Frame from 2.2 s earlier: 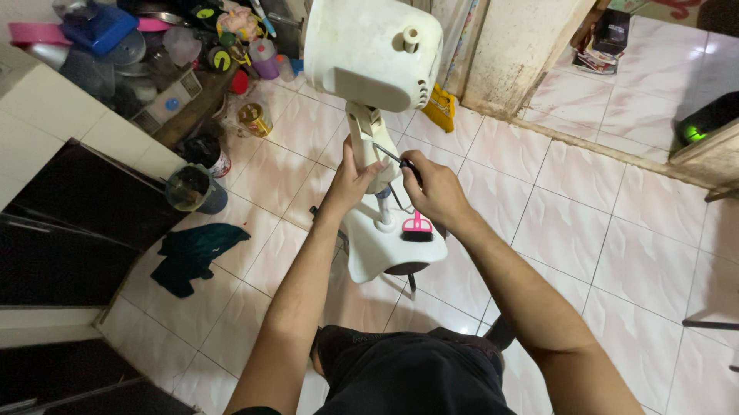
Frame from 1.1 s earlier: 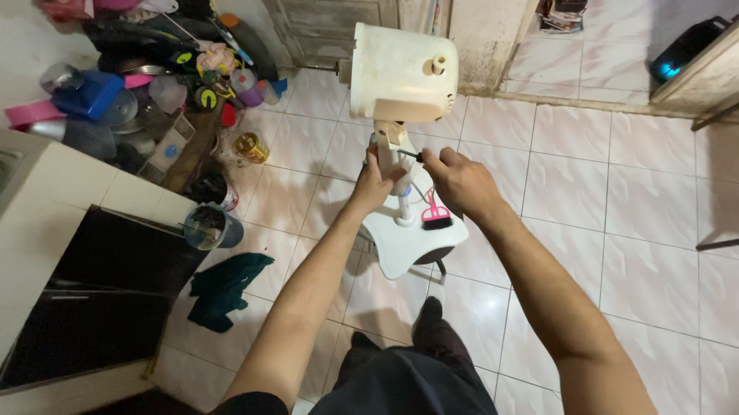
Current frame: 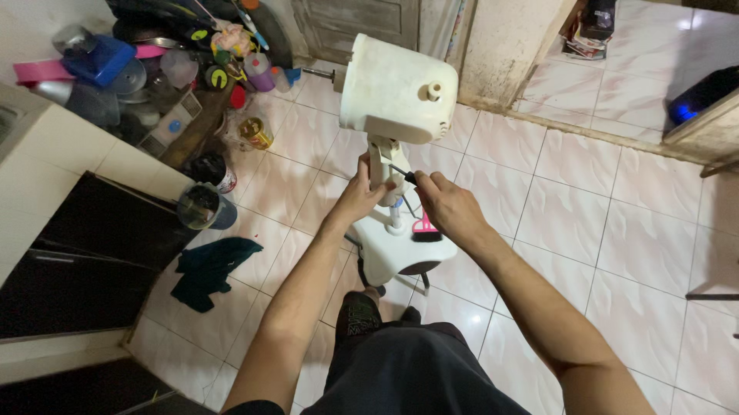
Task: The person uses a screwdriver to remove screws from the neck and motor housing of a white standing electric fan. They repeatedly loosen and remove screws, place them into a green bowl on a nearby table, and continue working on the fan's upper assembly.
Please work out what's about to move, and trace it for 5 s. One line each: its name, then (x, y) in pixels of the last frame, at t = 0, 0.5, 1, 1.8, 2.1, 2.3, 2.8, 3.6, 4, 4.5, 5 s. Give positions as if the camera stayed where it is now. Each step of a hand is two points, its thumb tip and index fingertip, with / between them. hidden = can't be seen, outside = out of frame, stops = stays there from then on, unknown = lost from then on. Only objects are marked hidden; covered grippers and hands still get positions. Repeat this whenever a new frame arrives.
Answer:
black-handled screwdriver: (409, 176) (438, 174) (459, 162) (456, 163) (449, 158) (456, 157) (545, 200) outside outside outside outside
white standing fan: (387, 165) (411, 157) (431, 148) (433, 148) (448, 146) (454, 145) (495, 161) (461, 176) stops
left hand: (391, 184)/(372, 150) (416, 181)/(400, 147) (437, 170)/(420, 136) (437, 170)/(420, 136) (445, 172)/(432, 140) (448, 174)/(430, 142) (454, 161)/(433, 138) (684, 309)/(682, 283) outside outside outside
right hand: (418, 193)/(418, 180) (445, 187)/(449, 174) (466, 155)/(461, 171) (461, 154)/(459, 174) (452, 164)/(459, 170) (459, 156)/(461, 167) (553, 203)/(547, 220) outside outside outside outside

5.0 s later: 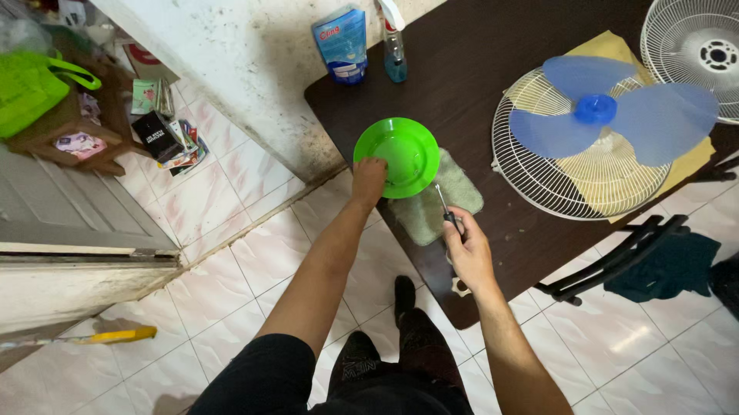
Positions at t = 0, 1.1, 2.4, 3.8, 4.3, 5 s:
black-handled screwdriver: (448, 214) (213, 362) outside outside outside outside
left hand: (382, 170)/(384, 168) outside/(25, 391) outside outside outside outside
right hand: (445, 225)/(442, 212) (207, 375)/(204, 371) outside outside outside outside

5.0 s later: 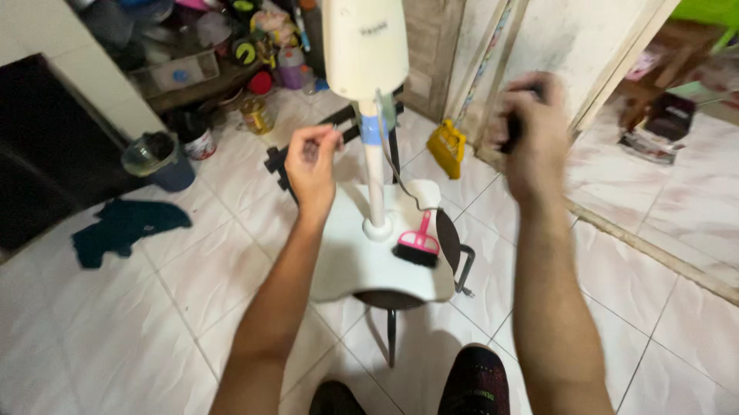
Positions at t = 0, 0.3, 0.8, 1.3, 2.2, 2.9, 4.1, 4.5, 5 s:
black-handled screwdriver: (514, 121) (435, 186) (430, 127) (464, 69) (475, 68) (482, 84) (466, 139) (473, 145) (461, 131)
white standing fan: (366, 48) (366, 48) (379, 76) (414, 44) (423, 43) (421, 46) (421, 50) (422, 54) (434, 50)
small metal screw: (339, 130) (366, 154) (386, 142) hidden hidden hidden (432, 109) (432, 109) hidden
left hand: (334, 133)/(329, 129) (364, 159)/(359, 152) (384, 153)/(377, 147) (426, 113)/(415, 116) (424, 119)/(427, 105) (422, 118)/(417, 113) (382, 117)/(388, 111) (399, 120)/(409, 114) (417, 119)/(427, 111)
right hand: (514, 95)/(519, 83) (421, 186)/(422, 184) (424, 78)/(412, 75) (447, 72)/(449, 46) (455, 72)/(454, 45) (465, 73)/(471, 45) (455, 146)/(460, 135) (477, 163)/(477, 133) (468, 155)/(468, 124)

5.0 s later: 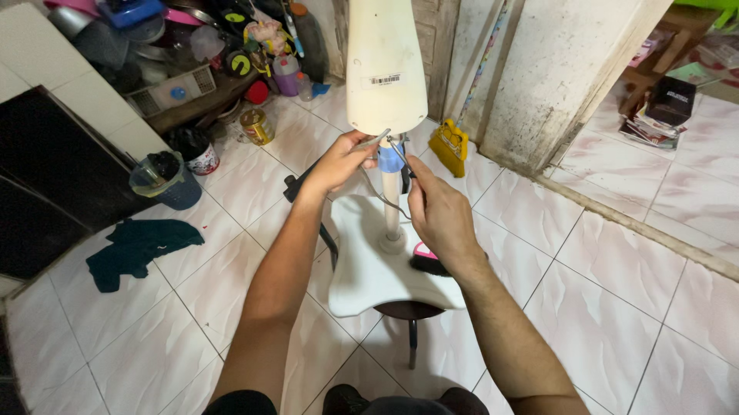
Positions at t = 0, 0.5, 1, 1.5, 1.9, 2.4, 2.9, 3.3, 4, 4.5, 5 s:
black-handled screwdriver: (405, 163) (415, 162) (423, 154) (412, 145) (426, 165) (426, 159) (430, 161) (421, 158) (429, 153) (432, 152) (420, 162)
left hand: (377, 146)/(388, 137) (399, 157)/(393, 143) (394, 137)/(388, 129) (395, 132)/(387, 121) (395, 145)/(393, 131) (380, 140)/(384, 146) (383, 137)/(394, 145) (385, 132)/(374, 104) (390, 135)/(374, 117) (389, 137)/(371, 113) (380, 161)/(357, 124)
right hand: (414, 185)/(411, 155) (436, 194)/(424, 159) (424, 164)/(421, 146) (416, 162)/(416, 143) (431, 175)/(438, 156) (433, 172)/(450, 156) (440, 165)/(452, 160) (421, 175)/(439, 170) (440, 174)/(451, 167) (436, 172)/(439, 154) (440, 191)/(429, 171)

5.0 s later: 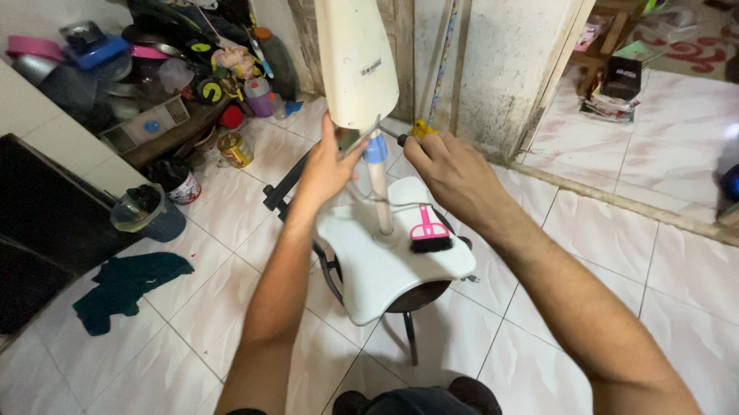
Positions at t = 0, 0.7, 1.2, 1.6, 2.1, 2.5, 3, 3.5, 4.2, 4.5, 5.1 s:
left hand: (362, 146)/(337, 113) (331, 115)/(315, 91) (325, 101)/(346, 80) (320, 100)/(342, 80) (326, 103)/(320, 72) (329, 102)/(323, 71) (328, 103)/(325, 73) (329, 105)/(327, 78) (331, 107)/(329, 80) (331, 109)/(328, 82) (326, 105)/(327, 77)
right hand: (422, 166)/(411, 148) (417, 156)/(429, 148) (428, 153)/(412, 134) (417, 156)/(420, 141) (422, 159)/(420, 141) (416, 137)/(431, 96) (428, 146)/(431, 123) (428, 144)/(433, 139) (421, 146)/(431, 141) (416, 148)/(429, 141) (426, 137)/(432, 143)

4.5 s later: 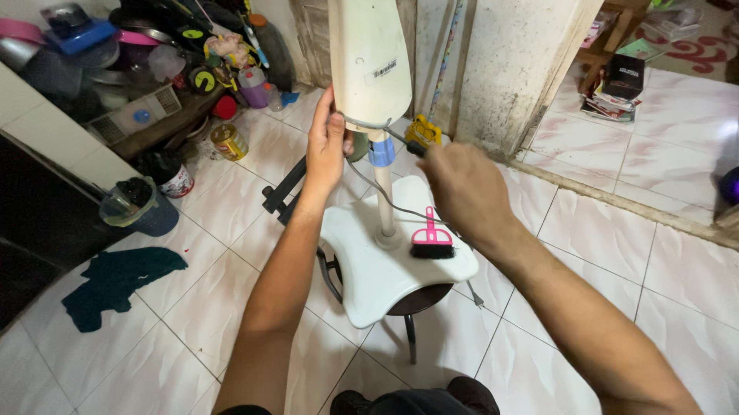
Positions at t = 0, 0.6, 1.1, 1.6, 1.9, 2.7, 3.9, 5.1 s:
white standing fan: (371, 76) (367, 69) (369, 56) (365, 53) (366, 56) (369, 65) (378, 67) (372, 74)
left hand: (337, 114)/(335, 85) (332, 110)/(334, 80) (335, 103)/(333, 73) (333, 99)/(331, 72) (334, 100)/(330, 72) (336, 106)/(332, 77) (347, 111)/(342, 84) (339, 116)/(341, 85)
right hand: (425, 158)/(438, 151) (434, 147)/(440, 153) (425, 156)/(433, 146) (427, 167)/(420, 147) (432, 158)/(437, 147) (422, 152)/(425, 142) (421, 154)/(429, 155) (424, 173)/(430, 150)

